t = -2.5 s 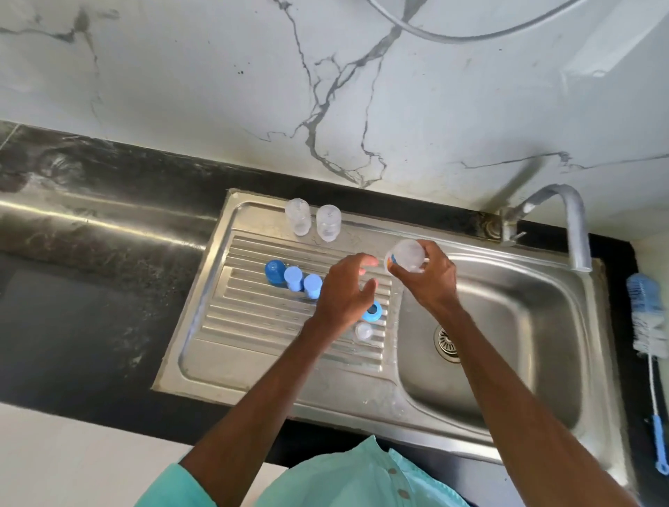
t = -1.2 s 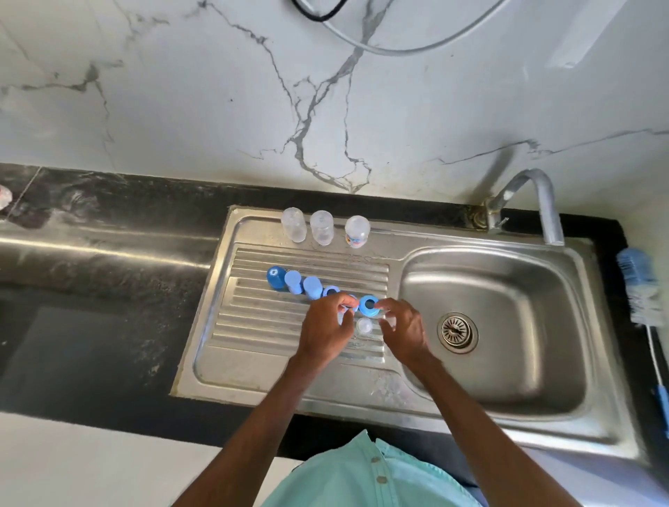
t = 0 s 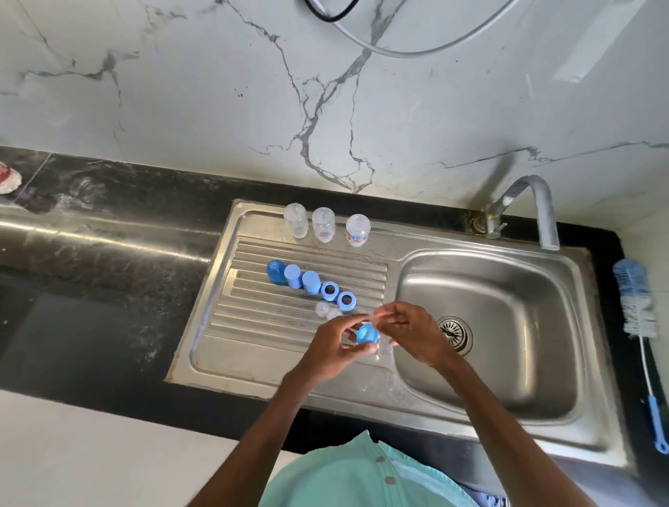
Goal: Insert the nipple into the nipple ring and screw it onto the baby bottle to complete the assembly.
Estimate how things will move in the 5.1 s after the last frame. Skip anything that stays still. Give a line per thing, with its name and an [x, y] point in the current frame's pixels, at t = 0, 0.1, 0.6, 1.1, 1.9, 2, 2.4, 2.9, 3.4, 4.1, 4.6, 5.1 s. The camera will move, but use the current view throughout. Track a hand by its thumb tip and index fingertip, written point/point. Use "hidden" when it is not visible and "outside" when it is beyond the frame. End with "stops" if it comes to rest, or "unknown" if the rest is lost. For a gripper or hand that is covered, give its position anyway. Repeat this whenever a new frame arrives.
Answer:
bright blue nipple ring: [367, 333] [354, 330] [331, 321] [422, 258] [665, 292] outside [667, 296] [618, 287] [574, 289] [583, 289] [576, 295] [555, 291]
clear silicone nipple: [360, 321] [360, 321] [360, 318] [437, 268] [644, 295] [643, 294] [612, 285] [564, 275] [534, 281] [538, 280] [536, 287] [519, 284]
left hand: [375, 347]/[371, 319] [364, 343]/[359, 321] [340, 335]/[336, 322] [412, 260]/[416, 243] [575, 260]/[598, 252] [575, 264]/[596, 260] [579, 266]/[596, 248] [568, 263]/[561, 256] [529, 272]/[524, 268] [523, 269]/[533, 272] [530, 283]/[537, 273] [515, 279]/[506, 274]
right hand: [377, 327]/[377, 319] [382, 324]/[378, 313] [360, 320]/[363, 313] [449, 270]/[444, 260] [660, 293]/[662, 271] [661, 294]/[661, 271] [619, 278]/[629, 274] [570, 265]/[572, 250] [539, 273]/[543, 267] [545, 268]/[548, 264] [526, 286]/[529, 274] [530, 275]/[522, 266]

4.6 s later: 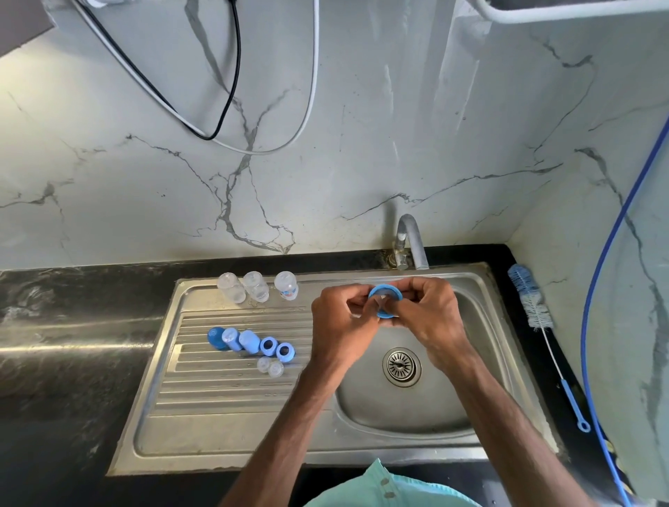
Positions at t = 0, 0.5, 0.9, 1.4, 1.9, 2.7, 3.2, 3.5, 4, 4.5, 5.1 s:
clear baby bottle with colorful print: [286, 285] [286, 285] [286, 285] [286, 285] [286, 285] [286, 285] [292, 285] [296, 286] [321, 275] [347, 287] [350, 289]
bright blue nipple ring: [385, 300] [376, 301] [384, 299] [375, 301] [373, 302] [306, 289] [310, 283] [321, 277] [362, 276] [391, 291] [393, 289]
clear silicone nipple: [385, 301] [376, 302] [384, 300] [375, 302] [373, 303] [307, 289] [310, 284] [321, 278] [374, 279] [406, 295] [410, 293]
left hand: [378, 299]/[383, 291] [375, 299]/[370, 296] [379, 296]/[377, 292] [371, 295]/[369, 296] [364, 299]/[367, 293] [289, 294]/[293, 295] [292, 295]/[287, 259] [297, 296]/[292, 270] [311, 264]/[318, 266] [342, 274]/[345, 274] [349, 275]/[358, 280]
right hand: [379, 302]/[382, 292] [380, 293]/[375, 287] [382, 293]/[379, 288] [379, 298]/[374, 288] [380, 290]/[371, 286] [307, 303]/[309, 280] [307, 293]/[313, 277] [318, 290]/[323, 269] [355, 299]/[358, 264] [383, 318]/[387, 274] [386, 310]/[386, 273]

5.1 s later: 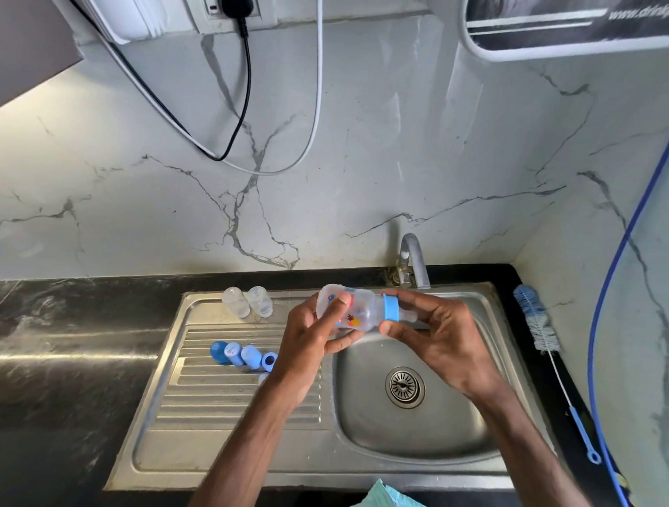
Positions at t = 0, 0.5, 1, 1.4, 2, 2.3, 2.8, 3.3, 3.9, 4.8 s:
clear baby bottle with colorful print: [349, 307] [355, 304] [356, 306] [361, 319] [353, 321] [345, 323] [323, 321] [301, 321] [264, 324] [181, 342]
bright blue nipple ring: [391, 308] [394, 320] [395, 316] [396, 332] [388, 333] [381, 328] [356, 329] [332, 328] [296, 324] [188, 320]
clear silicone nipple: [408, 314] [408, 319] [409, 323] hidden hidden hidden hidden hidden [310, 327] [189, 308]
left hand: [347, 294]/[357, 299] [359, 301]/[356, 288] [357, 304]/[358, 291] [367, 322]/[359, 297] [355, 327]/[352, 302] [349, 324]/[347, 306] [322, 323]/[325, 303] [300, 324]/[303, 305] [264, 320]/[270, 311] [190, 343]/[185, 336]
right hand: [383, 330]/[384, 293] [394, 304]/[381, 321] [378, 326]/[380, 312] [395, 298]/[379, 345] [387, 303]/[385, 357] [380, 307]/[379, 310] [357, 305]/[356, 353] [326, 314]/[331, 339] [289, 337]/[294, 323] [248, 344]/[252, 341]

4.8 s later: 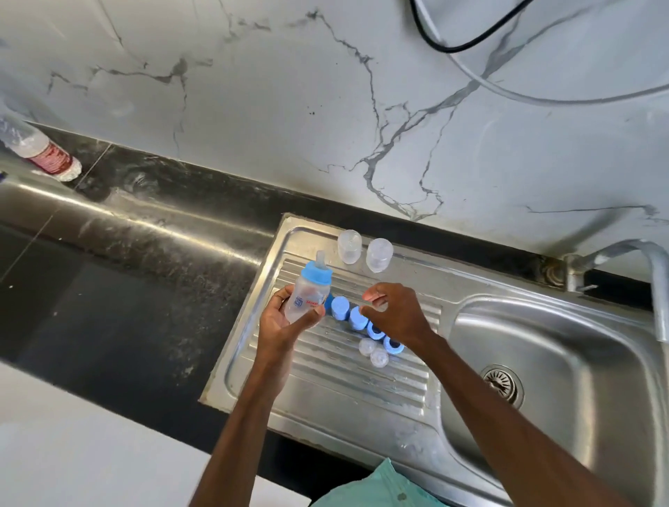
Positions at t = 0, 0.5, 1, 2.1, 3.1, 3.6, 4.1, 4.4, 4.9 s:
clear baby bottle with colorful print: [306, 299] [299, 306] [299, 308] [504, 379] [438, 313] [413, 271] stops
bright blue nipple ring: [317, 274] [302, 279] [309, 281] [581, 396] [468, 307] hidden hidden hidden hidden
clear silicone nipple: [320, 259] [301, 265] [314, 268] hidden hidden hidden hidden hidden hidden
bright blue domed bottle cap: [328, 303] [322, 295] [326, 275] [634, 412] [489, 306] [423, 256] stops
left hand: [323, 310]/[305, 287] [317, 309]/[293, 285] [318, 312]/[295, 284] [535, 417]/[540, 366] [464, 347]/[435, 298] [358, 313]/[360, 296] [376, 288]/[378, 273] [368, 311]/[374, 299] [376, 377]/[379, 361]
right hand: [367, 312]/[370, 308] [309, 304]/[322, 288] [309, 280]/[320, 270] [588, 436]/[582, 375] [457, 322]/[468, 299] [411, 274]/[427, 250] [409, 274]/[425, 250] [408, 277]/[432, 246] [402, 362]/[399, 341]

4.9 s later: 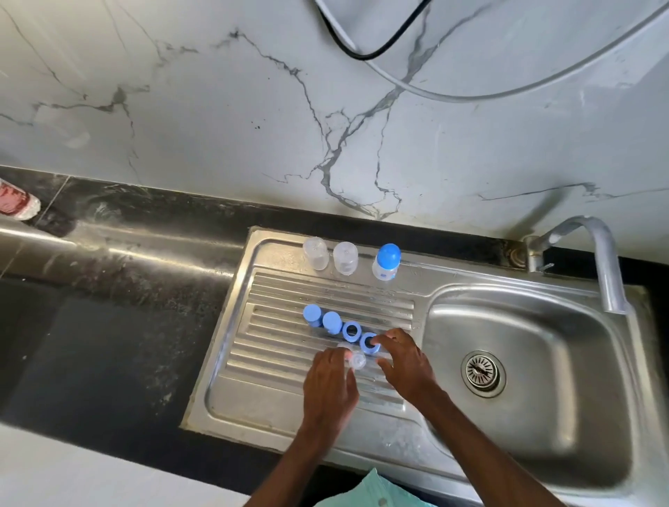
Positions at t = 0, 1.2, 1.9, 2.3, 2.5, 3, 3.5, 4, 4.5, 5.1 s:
periwinkle blue nipple ring: [370, 343] [325, 370] [408, 366] [503, 406] [542, 423] [604, 441] [620, 456] [587, 444] [582, 439] [565, 438]
clear silicone nipple: [358, 360] [357, 357] [434, 369] [518, 413] [558, 426] [609, 448] [585, 427] [560, 422] [556, 416] [542, 418]
left hand: [353, 380]/[353, 363] [341, 368]/[341, 373] [410, 360]/[414, 350] [491, 384]/[500, 376] [524, 397]/[529, 390] [565, 416]/[573, 402] [580, 418]/[583, 402] [548, 412]/[551, 408] [562, 422]/[552, 403] [542, 421]/[535, 422]
right hand: [379, 361]/[374, 340] [353, 366]/[363, 355] [444, 373]/[437, 356] [531, 419]/[512, 401] [572, 423]/[562, 412] [626, 444]/[628, 437] [602, 431]/[616, 400] [566, 416]/[571, 421] [558, 428]/[554, 413] [548, 407]/[543, 407]

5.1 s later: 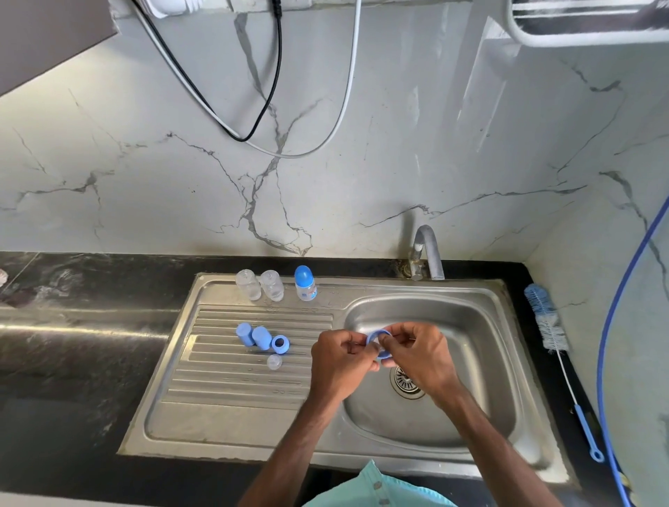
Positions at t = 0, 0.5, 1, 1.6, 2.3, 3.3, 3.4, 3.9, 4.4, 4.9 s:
periwinkle blue nipple ring: [380, 344] [336, 343] [302, 321] [296, 311] [305, 302] [378, 343] [388, 347] [420, 349] [409, 335] [400, 338]
clear silicone nipple: [379, 345] [337, 344] [302, 322] [296, 312] [305, 304] [396, 341] [399, 341] [414, 341] [427, 340] [418, 339]
plain clear baby bottle: [272, 285] [272, 285] [272, 285] [269, 286] [264, 286] [340, 347] [347, 348] [376, 342] [369, 337] [363, 336]
left hand: [377, 345]/[374, 348] [336, 342]/[332, 344] [277, 333]/[287, 340] [275, 290]/[267, 260] [271, 292]/[258, 276] [339, 354]/[336, 332] [347, 359]/[342, 332] [372, 351]/[367, 326] [368, 345]/[365, 321] [363, 349]/[358, 322]
right hand: [384, 337]/[379, 337] [334, 363]/[330, 329] [297, 335]/[299, 315] [289, 319]/[296, 305] [299, 313]/[305, 295] [372, 337]/[373, 335] [382, 325]/[383, 349] [414, 331]/[404, 330] [402, 345]/[402, 326] [393, 337]/[385, 334]

